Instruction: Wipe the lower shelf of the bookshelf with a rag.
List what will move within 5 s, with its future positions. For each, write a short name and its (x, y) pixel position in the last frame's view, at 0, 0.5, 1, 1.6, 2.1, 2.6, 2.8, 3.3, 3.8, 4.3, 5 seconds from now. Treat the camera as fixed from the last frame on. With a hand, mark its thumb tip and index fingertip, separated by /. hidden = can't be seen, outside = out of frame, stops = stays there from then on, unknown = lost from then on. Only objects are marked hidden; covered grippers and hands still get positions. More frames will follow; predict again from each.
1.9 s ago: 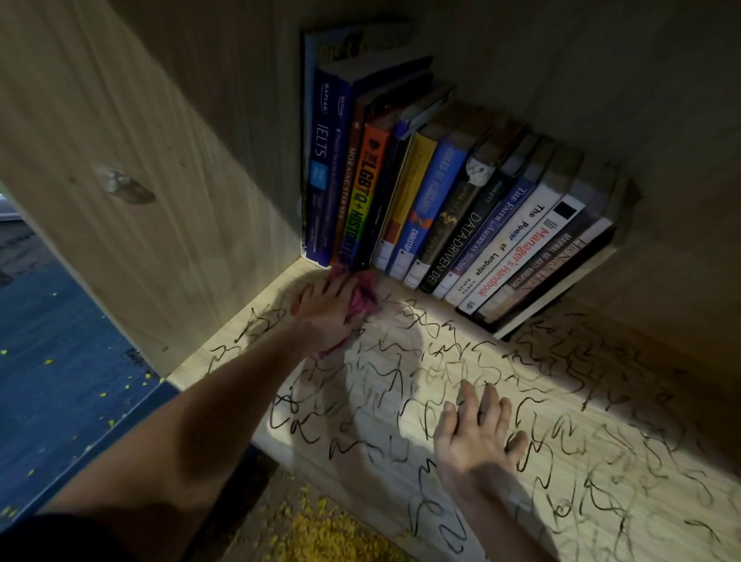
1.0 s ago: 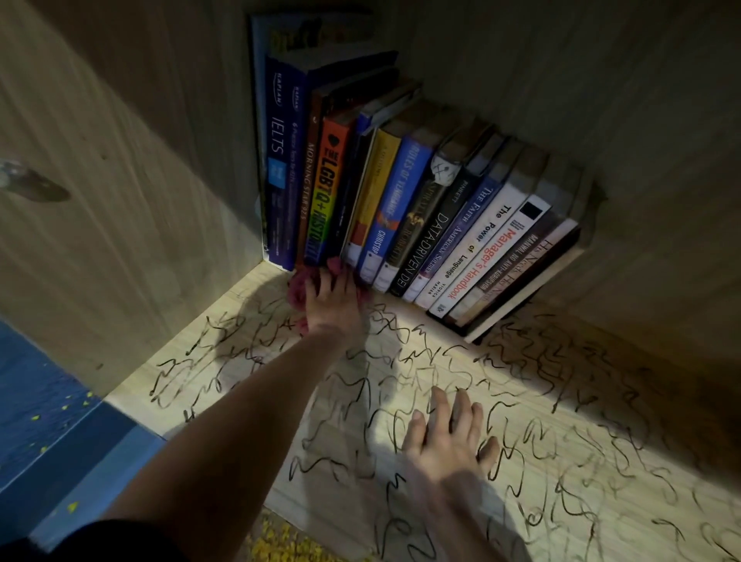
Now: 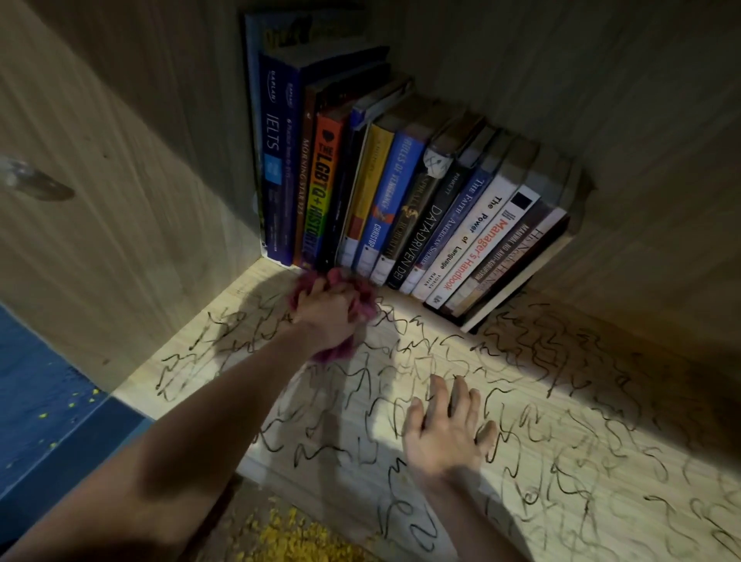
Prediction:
pink rag: (333, 309) (264, 280) (375, 337) (371, 328) (351, 327) (385, 435) (389, 502) (378, 425) (374, 363) (430, 537) (400, 486)
left hand: (364, 312)/(357, 291) (308, 281)/(278, 257) (391, 328)/(391, 323) (405, 345)/(409, 328) (386, 321)/(383, 302) (425, 485)/(438, 446) (415, 549)/(428, 542) (415, 470)/(423, 443) (410, 359)/(400, 335) outside (267, 360)/(248, 331)
right hand: (423, 405)/(437, 369) (420, 399)/(436, 370) (419, 396)/(438, 368) (423, 398)/(435, 369) (467, 441)/(454, 389) (463, 435)/(459, 386) (461, 431)/(459, 388) (458, 427)/(459, 391) (510, 417)/(526, 394) (510, 414)/(524, 395) (519, 410)/(523, 399)

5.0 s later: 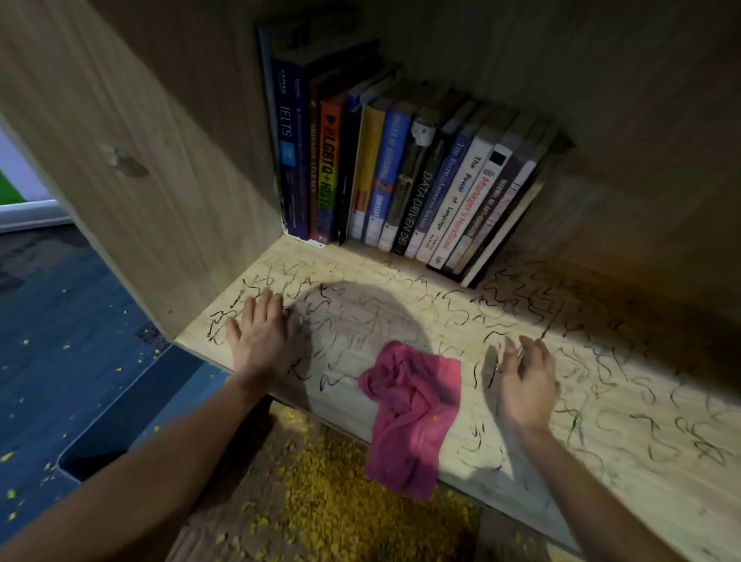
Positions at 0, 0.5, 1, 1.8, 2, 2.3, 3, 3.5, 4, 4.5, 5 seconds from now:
pink rag: (411, 411) (464, 315) (349, 267) (318, 296) (303, 275) (278, 289) (341, 383) (381, 410) (606, 445) (498, 381) (393, 342)
left hand: (294, 312)/(276, 291) (288, 313)/(271, 289) (284, 311)/(271, 289) (341, 315)/(343, 284) (320, 282)/(321, 257) (300, 293)/(291, 271) (377, 382)/(348, 346) (305, 356)/(258, 334) (331, 373)/(264, 334) stops
right hand: (509, 338)/(516, 335) (425, 301)/(459, 288) (325, 272)/(340, 246) (396, 324)/(413, 301) (394, 326)/(411, 301) (393, 326)/(410, 301) (405, 324)/(393, 320) (341, 425)/(336, 403) (586, 434)/(602, 416) (484, 376)/(498, 346) (440, 352)/(450, 331)

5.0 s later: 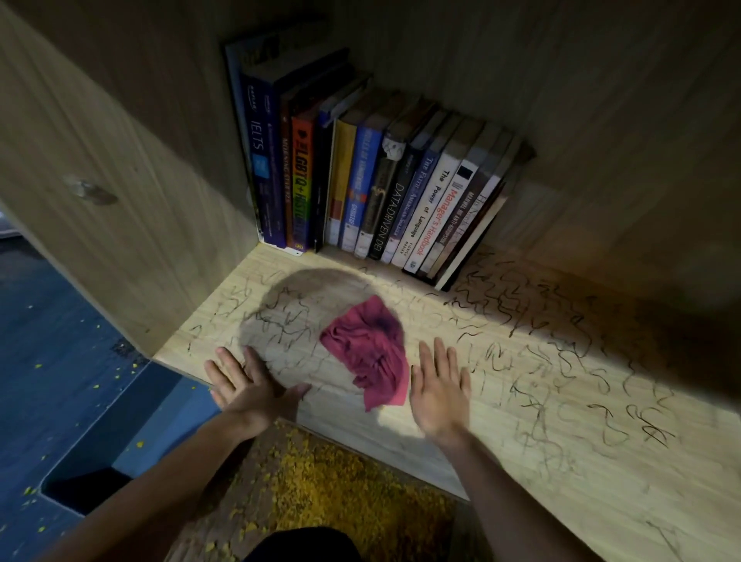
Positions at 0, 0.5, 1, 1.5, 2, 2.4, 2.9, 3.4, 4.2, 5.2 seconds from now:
pink rag: (370, 348) (376, 325) (318, 280) (312, 281) (317, 285) (309, 309) (314, 269) (296, 293) (322, 264) (263, 265)
left hand: (310, 380)/(243, 343) (414, 333)/(408, 299) (351, 276)/(337, 252) (346, 272)/(316, 245) (346, 274)/(315, 238) (316, 282)/(315, 263) (330, 265)/(311, 242) (322, 279)/(314, 253) (354, 274)/(349, 243) (302, 262)/(274, 244)

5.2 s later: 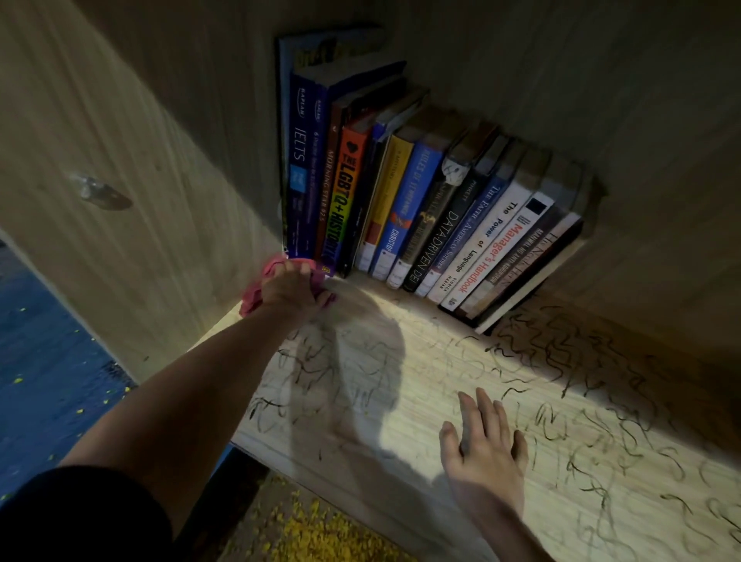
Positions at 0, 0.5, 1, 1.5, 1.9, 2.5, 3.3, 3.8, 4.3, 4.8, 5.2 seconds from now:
pink rag: (285, 287) (234, 350) (245, 326) (179, 381) (267, 419) (294, 402) (238, 328) (290, 422) (389, 452) (398, 328) (316, 370)
left hand: (329, 290)/(300, 266) (286, 303)/(274, 300) (293, 316)/(277, 288) (217, 354)/(204, 329) (335, 404)/(326, 374) (354, 422)/(353, 385) (289, 327)/(279, 290) (353, 403)/(327, 364) (233, 390)/(156, 395) (250, 378)/(154, 398) (247, 381)/(154, 398)
right hand: (455, 427)/(463, 385) (450, 418)/(464, 386) (451, 427)/(459, 389) (450, 419)/(463, 386) (450, 423)/(462, 391) (451, 423)/(461, 393) (452, 426)/(460, 389) (449, 419)/(462, 386) (462, 412)/(464, 392) (351, 319)/(358, 296) (281, 379)/(283, 378)

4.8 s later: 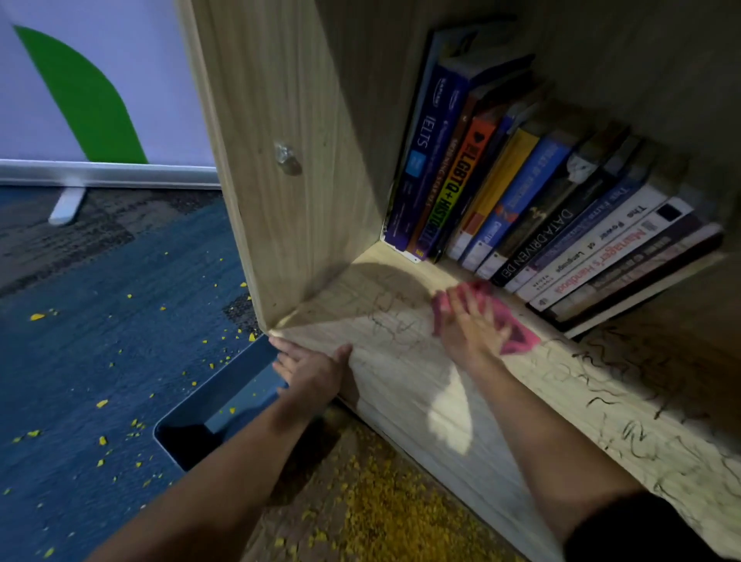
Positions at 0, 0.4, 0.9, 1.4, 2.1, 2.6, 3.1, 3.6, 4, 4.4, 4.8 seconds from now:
pink rag: (484, 319) (406, 343) (433, 398) (420, 403) (430, 328) (382, 279) (314, 345) (380, 270) (314, 344) (444, 363) (437, 368)
left hand: (346, 339)/(267, 341) (343, 342)/(267, 342) (342, 340)/(268, 343) (343, 341)/(269, 343) (388, 334)/(354, 292) (418, 288)/(397, 263) (380, 330)/(333, 319) (423, 281)/(396, 251) (379, 343)/(333, 337) (507, 361)/(483, 347) (354, 329)/(335, 303)
right hand: (441, 302)/(447, 282) (377, 344)/(372, 345) (403, 422)/(391, 392) (379, 429)/(372, 400) (481, 386)/(498, 359) (471, 396)/(486, 379) (470, 394)/(482, 380) (465, 397)/(473, 384) (477, 391)/(495, 356) (493, 393)/(510, 363) (433, 382)/(449, 351)

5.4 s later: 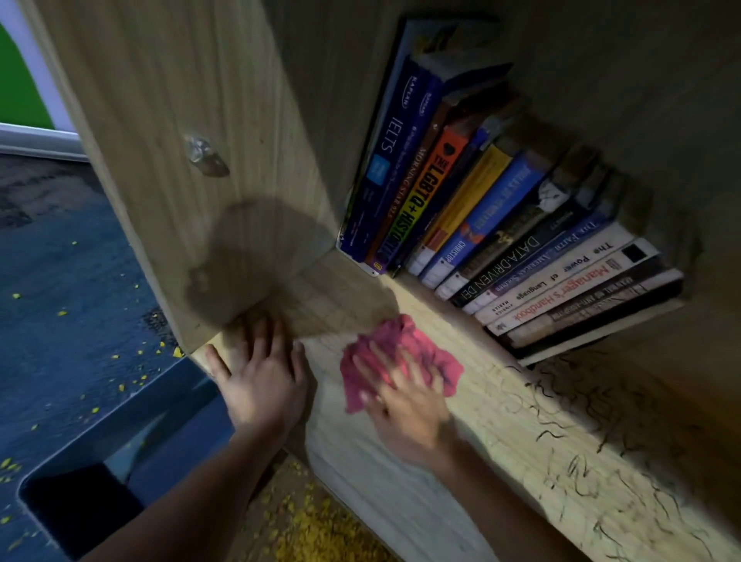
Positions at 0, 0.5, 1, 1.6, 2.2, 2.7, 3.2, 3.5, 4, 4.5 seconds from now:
pink rag: (399, 365) (517, 380) (463, 348) (380, 367) (399, 422) (425, 470) (500, 549) (639, 454) (618, 443) (694, 474)
left hand: (295, 335)/(277, 306) (298, 336)/(278, 312) (290, 336)/(273, 314) (289, 349)/(265, 308) (289, 349)/(265, 307) (284, 342)/(270, 320) (436, 431)/(413, 380) (439, 435)/(411, 379) (446, 434)/(416, 373) (440, 431)/(412, 390)
right hand: (360, 377)/(357, 373) (490, 371)/(497, 344) (435, 337)/(442, 311) (346, 386)/(337, 351) (361, 450)/(349, 415) (392, 500)/(372, 450) outside/(444, 516) (601, 420)/(605, 408) (583, 429)/(569, 401) (631, 426)/(613, 427)

